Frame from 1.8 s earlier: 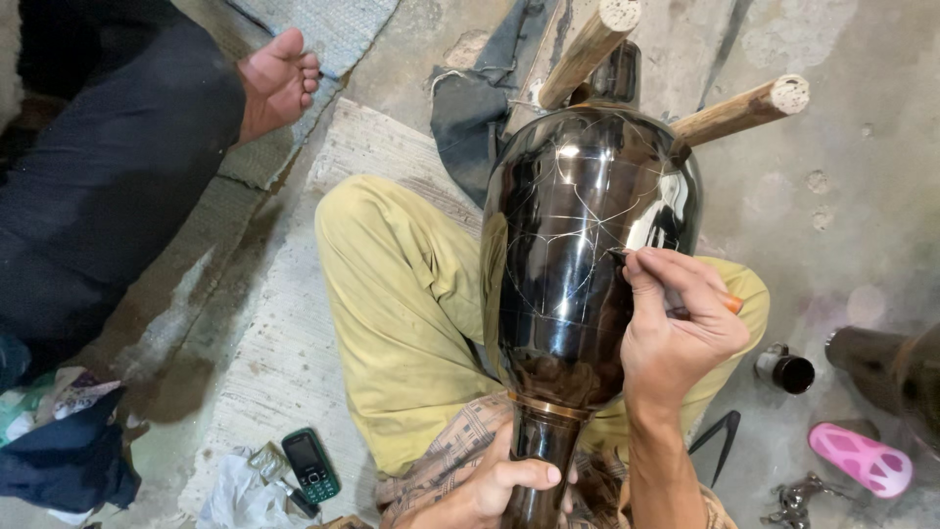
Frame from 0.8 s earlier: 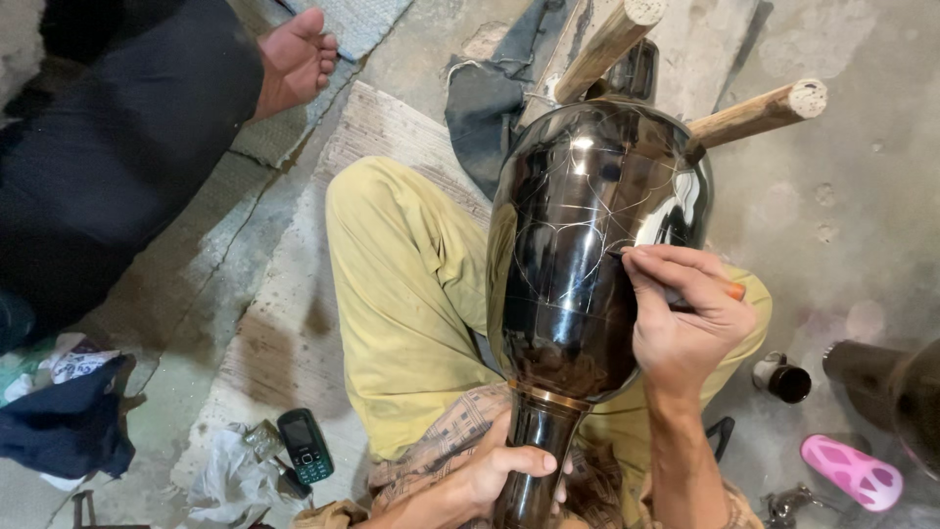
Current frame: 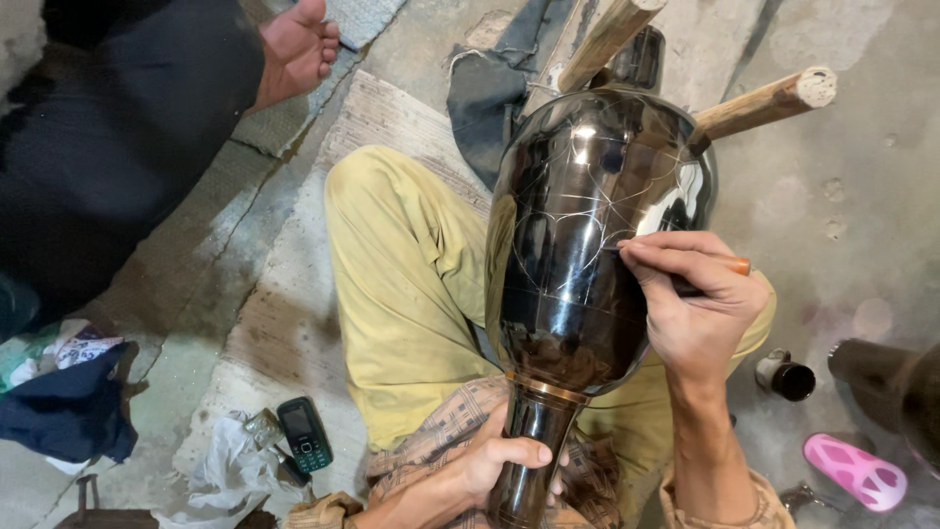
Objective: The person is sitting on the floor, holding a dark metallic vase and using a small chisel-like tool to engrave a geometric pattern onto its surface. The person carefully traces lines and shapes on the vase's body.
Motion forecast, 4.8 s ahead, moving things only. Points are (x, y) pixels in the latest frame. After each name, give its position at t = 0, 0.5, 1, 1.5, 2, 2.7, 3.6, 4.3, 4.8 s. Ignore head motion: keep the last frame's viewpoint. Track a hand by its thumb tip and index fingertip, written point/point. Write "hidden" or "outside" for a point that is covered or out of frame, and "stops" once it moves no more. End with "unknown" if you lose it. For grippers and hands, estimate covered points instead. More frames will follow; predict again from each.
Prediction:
orange-handled engraving tool: (683, 257) (683, 259) (683, 261) (680, 261) (686, 270) (694, 289) (737, 232) (729, 227) (732, 239)
left hand: (545, 453)/(559, 414) (542, 455)/(558, 412) (538, 456)/(562, 411) (538, 452)/(562, 416) (533, 452)/(563, 419) (533, 451)/(562, 420) (515, 448)/(567, 422) stops
right hand: (632, 252)/(636, 243) (633, 257)/(636, 251) (632, 260)/(636, 260) (627, 269)/(630, 264) (635, 278)/(638, 278) (653, 301)/(653, 307) (688, 239)/(727, 190) (675, 235)/(691, 228) (680, 241)/(697, 244)

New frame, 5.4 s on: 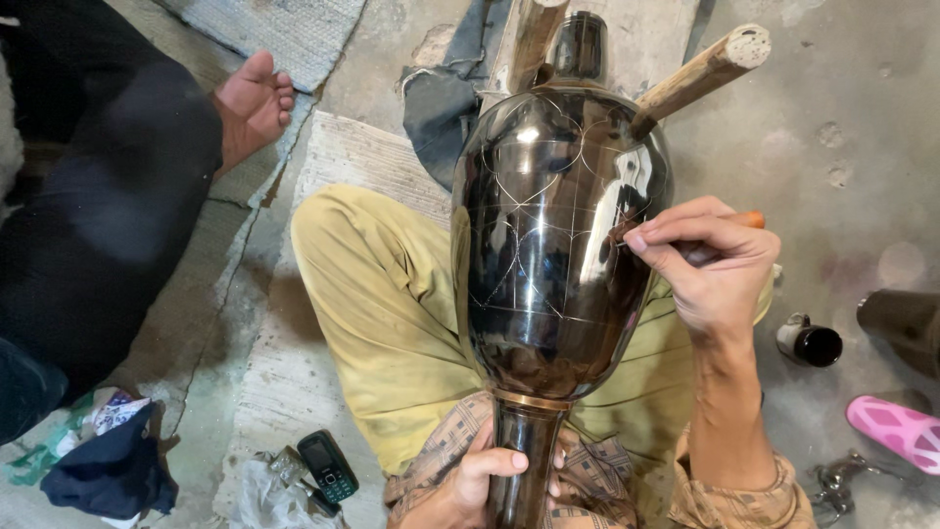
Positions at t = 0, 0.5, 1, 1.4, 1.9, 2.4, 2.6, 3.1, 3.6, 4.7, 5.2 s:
orange-handled engraving tool: (690, 231) (691, 238) (692, 252) (690, 266) (687, 282) (681, 290) (688, 272) (685, 271) (687, 287) (671, 317) (660, 326)
right hand: (633, 237)/(650, 234) (636, 241)/(653, 237) (638, 246)/(654, 244) (635, 254)/(654, 252) (630, 265)/(648, 263) (625, 266)/(641, 270) (634, 251)/(656, 248) (629, 254)/(647, 252) (634, 266)/(649, 266) (618, 290)/(628, 295) (603, 299)/(615, 308)

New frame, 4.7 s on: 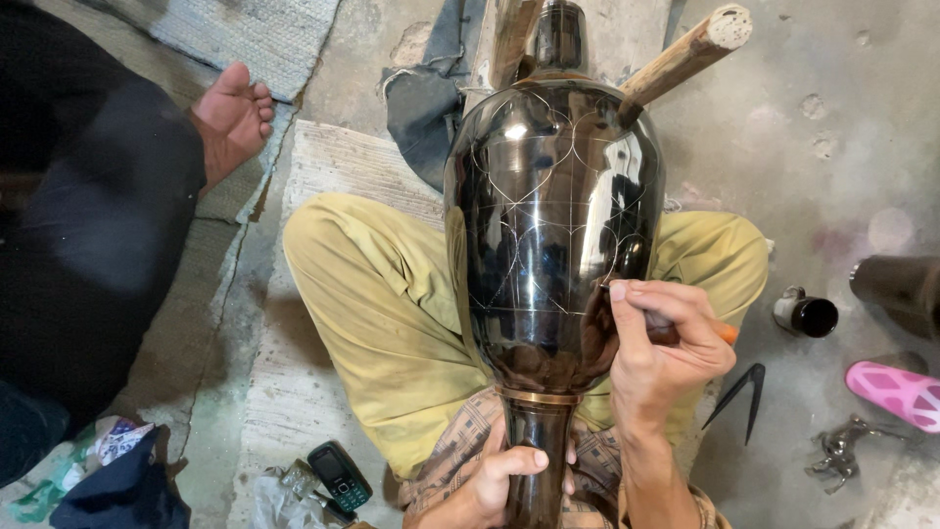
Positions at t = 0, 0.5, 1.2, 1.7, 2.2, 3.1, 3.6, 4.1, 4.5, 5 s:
orange-handled engraving tool: (671, 312) (660, 322) (638, 336) (738, 351) (704, 366) (702, 359) (708, 357) (720, 320) (677, 290) (691, 293)
left hand: (539, 456)/(562, 420) (539, 457)/(559, 421) (537, 455)/(559, 420) (343, 394)/(284, 344) outside outside (20, 356)/(80, 355) (423, 435)/(433, 407) (559, 430)/(504, 358) (566, 468)/(570, 391)
right hand: (616, 287)/(626, 293) (601, 298)/(614, 307) (578, 312)/(589, 319) (687, 329)/(700, 338) (655, 349)/(668, 353) (656, 346)/(667, 348) (660, 342)/(674, 341) (685, 311)/(693, 299) (659, 268)/(652, 256) (653, 278)/(661, 241)

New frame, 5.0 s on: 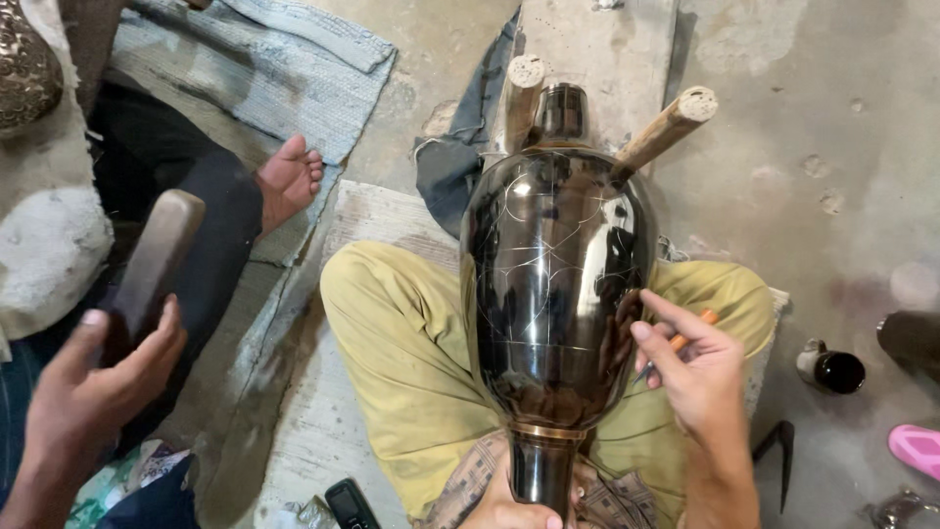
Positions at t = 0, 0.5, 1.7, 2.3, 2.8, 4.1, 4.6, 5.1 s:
orange-handled engraving tool: (676, 344) (627, 284) (615, 285) stops
right hand: (638, 329)/(646, 294) (580, 276)/(599, 250) (567, 277)/(573, 270) (563, 280)/(568, 277) (564, 283)/(570, 280) (569, 292)/(568, 291) (569, 294)/(568, 294) (571, 302)/(570, 301)

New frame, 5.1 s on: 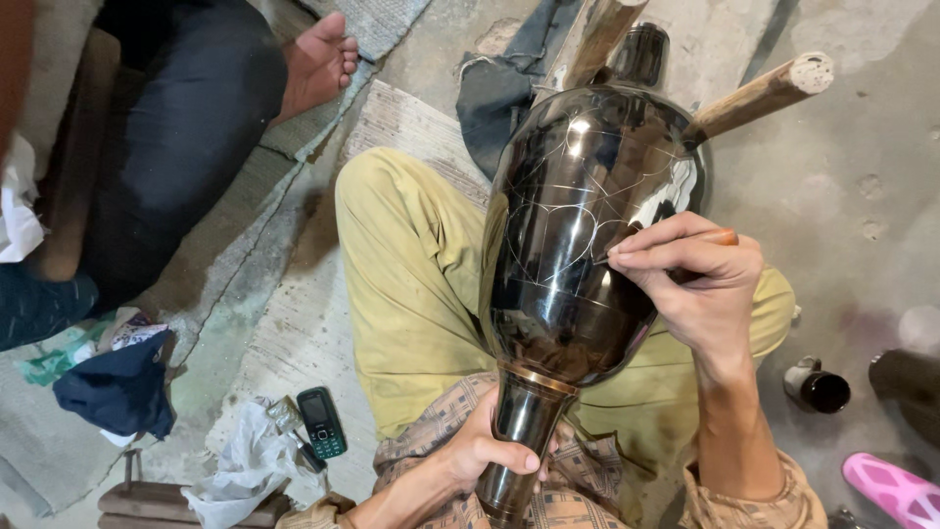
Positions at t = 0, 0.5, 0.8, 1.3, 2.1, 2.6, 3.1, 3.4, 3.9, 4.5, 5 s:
orange-handled engraving tool: (671, 248) (675, 251) (675, 249) (677, 253) (685, 270) (694, 280) (746, 260) (718, 236) (714, 225) (717, 232) (716, 243)
left hand: (532, 461)/(553, 393) (535, 461)/(558, 399) (535, 458)/(557, 395) (536, 460)/(555, 392) (538, 457)/(556, 394) (542, 458)/(564, 397) (529, 455)/(564, 409) (521, 453)/(566, 425) (523, 450)/(564, 421) (524, 448)/(563, 417) (526, 445)/(560, 410)
right hand: (618, 256)/(622, 254) (622, 262)/(627, 260) (623, 262)/(628, 260) (623, 267)/(628, 265) (635, 284)/(643, 289) (649, 296)/(655, 301) (691, 269)/(709, 261) (665, 238)/(692, 206) (657, 222)/(672, 212) (660, 227)/(673, 224) (662, 232)/(677, 229)

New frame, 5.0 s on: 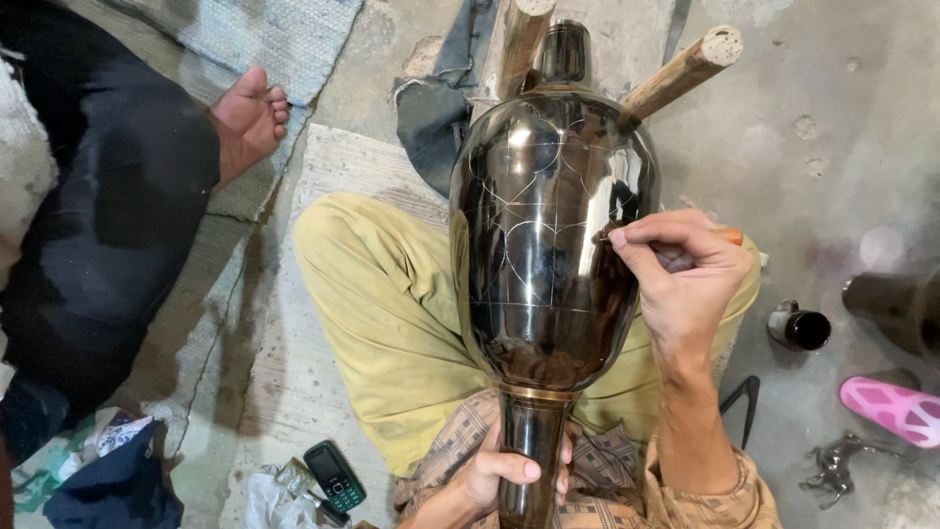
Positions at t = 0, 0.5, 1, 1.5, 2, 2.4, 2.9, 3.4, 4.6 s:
orange-handled engraving tool: (673, 238) (674, 251) (672, 266) (667, 278) (663, 288) (662, 293) (659, 300) (650, 309) (667, 317)
right hand: (619, 235)/(633, 231) (621, 241)/(636, 240) (618, 249)/(632, 248) (615, 258)/(628, 259) (612, 267)/(624, 270) (612, 268)/(627, 273) (609, 273)/(620, 282) (599, 282)/(609, 292) (623, 298)/(631, 306)

